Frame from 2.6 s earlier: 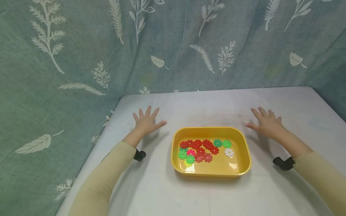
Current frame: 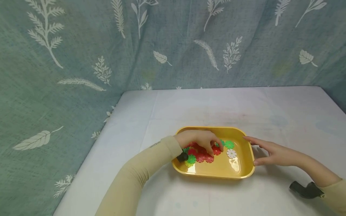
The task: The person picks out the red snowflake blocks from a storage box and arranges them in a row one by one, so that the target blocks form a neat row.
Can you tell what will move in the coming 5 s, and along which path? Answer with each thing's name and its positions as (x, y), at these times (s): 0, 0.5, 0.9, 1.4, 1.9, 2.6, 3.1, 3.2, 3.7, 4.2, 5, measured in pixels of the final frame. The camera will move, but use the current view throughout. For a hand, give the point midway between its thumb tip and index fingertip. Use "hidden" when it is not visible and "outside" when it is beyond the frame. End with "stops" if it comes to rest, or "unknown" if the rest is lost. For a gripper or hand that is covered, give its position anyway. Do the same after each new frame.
red snowflake block: (217, 151) (216, 150) (215, 152) (217, 152) (218, 153) (221, 147) (223, 136) (223, 133) (210, 102) (188, 91) (169, 103)
left hand: (211, 153) (210, 150) (209, 152) (211, 152) (212, 153) (215, 147) (219, 135) (219, 132) (205, 101) (183, 90) (164, 100)

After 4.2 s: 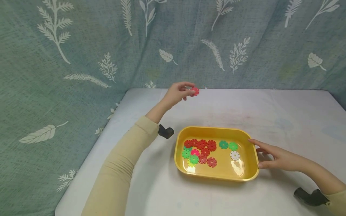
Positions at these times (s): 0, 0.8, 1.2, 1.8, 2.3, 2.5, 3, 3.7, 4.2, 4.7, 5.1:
red snowflake block: (195, 91) (175, 102) (169, 109) (168, 114) stops
left hand: (188, 90) (168, 99) (162, 107) (161, 114) (161, 114) (160, 114) (160, 113) (167, 113) (195, 121) (218, 143) (214, 161)

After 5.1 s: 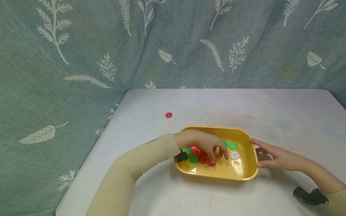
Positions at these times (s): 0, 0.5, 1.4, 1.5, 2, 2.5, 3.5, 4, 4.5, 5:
red snowflake block: (211, 162) (212, 162) (214, 163) (216, 162) (222, 157) (221, 130) (185, 101) (179, 106) (177, 112) (178, 114)
left hand: (214, 160) (207, 164) (209, 164) (209, 164) (217, 158) (216, 131) (181, 99) (174, 105) (173, 112) (174, 114)

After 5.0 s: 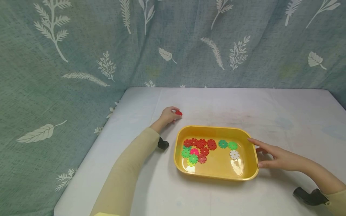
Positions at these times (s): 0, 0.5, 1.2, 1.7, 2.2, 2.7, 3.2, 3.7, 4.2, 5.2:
left hand: (174, 113) (174, 113) (169, 107) (168, 112) (173, 137) (172, 147) (172, 148) stops
right hand: (244, 151) (244, 150) (244, 151) (244, 151) (244, 151) (246, 143) (227, 139) (202, 152) (194, 160) (194, 161)

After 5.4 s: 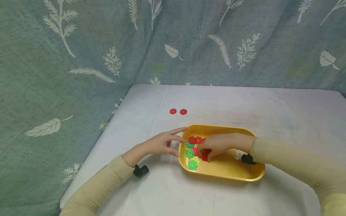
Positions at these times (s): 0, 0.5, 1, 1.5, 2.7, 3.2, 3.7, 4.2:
red snowflake block: (205, 157) (204, 142) (208, 116) (201, 99) (199, 103) (196, 111) (192, 113) (192, 113)
right hand: (198, 159) (197, 144) (200, 118) (194, 99) (192, 103) (189, 109) (188, 111) (189, 113)

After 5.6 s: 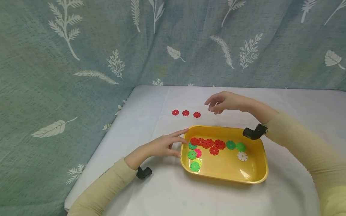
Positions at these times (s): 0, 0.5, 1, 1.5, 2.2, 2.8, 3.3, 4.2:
red snowflake block: (206, 144) (206, 144) (206, 144) (209, 149) (209, 149) (211, 125) (209, 105) (209, 100)
right hand: (201, 109) (201, 139) (201, 146) (201, 152) (201, 152) (202, 127) (200, 106) (201, 101)

